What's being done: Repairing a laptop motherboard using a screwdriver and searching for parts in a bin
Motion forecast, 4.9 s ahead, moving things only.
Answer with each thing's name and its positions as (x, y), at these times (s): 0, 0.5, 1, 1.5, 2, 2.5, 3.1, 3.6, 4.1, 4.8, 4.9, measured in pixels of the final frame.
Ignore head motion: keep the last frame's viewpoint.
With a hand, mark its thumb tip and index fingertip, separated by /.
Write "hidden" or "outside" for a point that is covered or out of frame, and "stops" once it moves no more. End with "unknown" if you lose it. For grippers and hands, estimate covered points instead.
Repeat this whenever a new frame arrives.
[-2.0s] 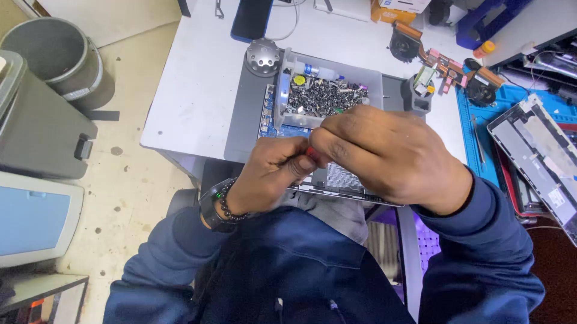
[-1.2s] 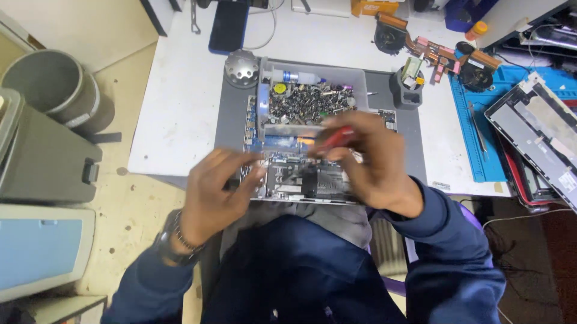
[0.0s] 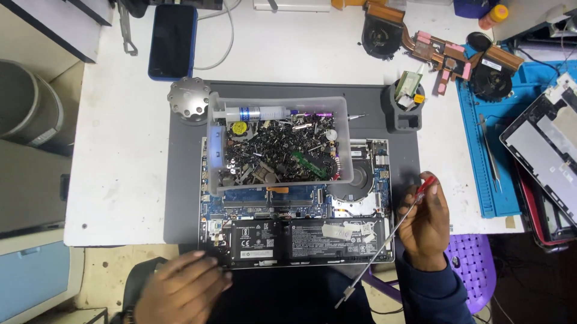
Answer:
left hand: (228, 290)/(231, 279) (282, 156)/(300, 144) (268, 155)/(272, 163) (272, 154)/(278, 153) (278, 151)/(280, 153) (292, 143)/(305, 143) (291, 153)/(297, 155) (301, 139)/(305, 132) (300, 109)/(316, 111) (255, 135)/(258, 139) (258, 122)/(255, 131)
right hand: (434, 189)/(423, 178) (427, 184)/(414, 172) (423, 181)/(413, 171) (424, 185)/(416, 172) (424, 185)/(415, 172) (424, 184)/(416, 172) (423, 185)/(415, 172) (422, 183)/(413, 175) stops

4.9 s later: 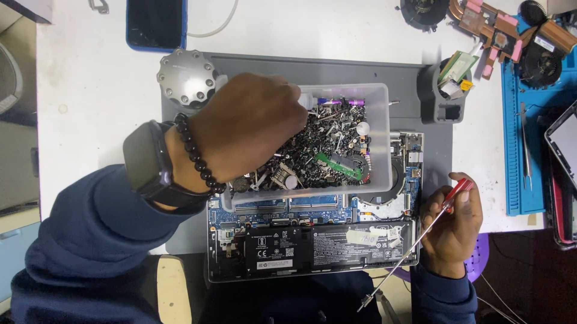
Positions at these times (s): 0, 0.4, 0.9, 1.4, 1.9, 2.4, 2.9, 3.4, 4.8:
left hand: (282, 117)/(279, 129) (284, 132)/(282, 137) (277, 129)/(280, 140) (300, 163)/(313, 155) (304, 157)/(303, 161) (312, 129)/(329, 137) (312, 131)/(315, 147) (324, 143)/(307, 157) (314, 135)/(301, 143)

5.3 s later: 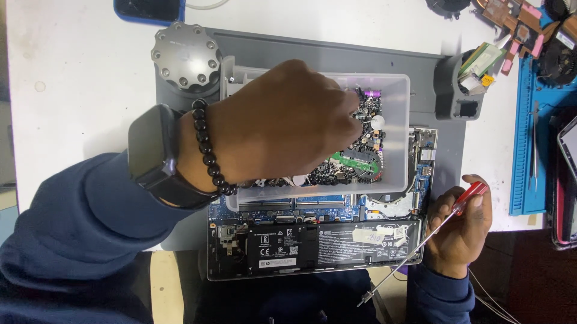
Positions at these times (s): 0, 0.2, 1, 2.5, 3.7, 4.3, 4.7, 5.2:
small green circuit board: (354, 163) (354, 163) (354, 163) (354, 163) (354, 163) (354, 163) (337, 173) (337, 175)
left hand: (341, 134)/(315, 136) (337, 126)/(321, 139) (336, 124)/(327, 146) (321, 146)/(302, 167) (361, 147)/(321, 153) (309, 141)/(322, 145) (328, 153)/(315, 157) (351, 135)/(331, 147)

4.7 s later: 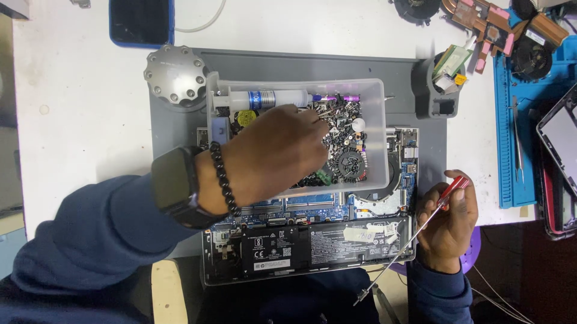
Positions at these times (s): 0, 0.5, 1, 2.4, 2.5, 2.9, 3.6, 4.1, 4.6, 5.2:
left hand: (313, 158)/(301, 162) (333, 139)/(315, 152) (325, 145)/(318, 155) (317, 132)/(358, 99) (313, 130)/(316, 139) (310, 144)/(304, 157) (306, 152)/(303, 159) (319, 149)/(308, 155) (311, 145)/(308, 150) (328, 148)/(323, 156)

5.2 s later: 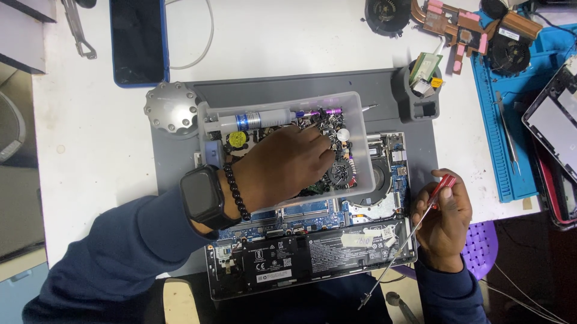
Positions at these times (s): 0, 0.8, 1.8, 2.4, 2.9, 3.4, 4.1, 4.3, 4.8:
left hand: (316, 159)/(312, 167) (303, 155)/(304, 162) (302, 146)/(302, 154) (301, 148)/(302, 154) (300, 154)/(302, 157) (289, 163)/(303, 161) (296, 153)/(314, 157) (303, 151)/(313, 153) (309, 147)/(305, 150)

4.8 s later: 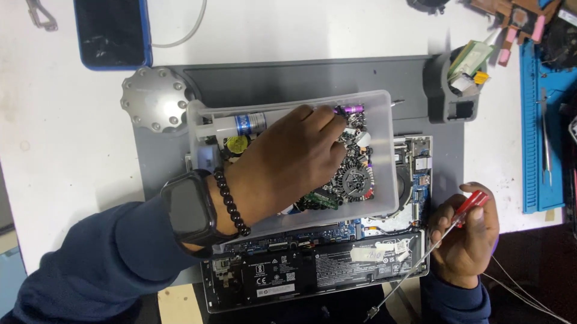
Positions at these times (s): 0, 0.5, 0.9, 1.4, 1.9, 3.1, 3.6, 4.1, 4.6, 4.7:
syringe with blue label: (257, 123) (257, 123) (257, 123) (257, 123) (257, 123) (257, 123) (257, 123) (261, 121) (278, 115) (278, 117)
left hand: (324, 150)/(319, 155) (324, 154)/(321, 167) (328, 150)/(319, 167) (343, 151)/(334, 167) (336, 156)/(344, 163) (366, 168)/(386, 157) (328, 161)/(368, 155) (311, 144)/(336, 119) (296, 177)/(305, 183) (300, 174)/(309, 182)

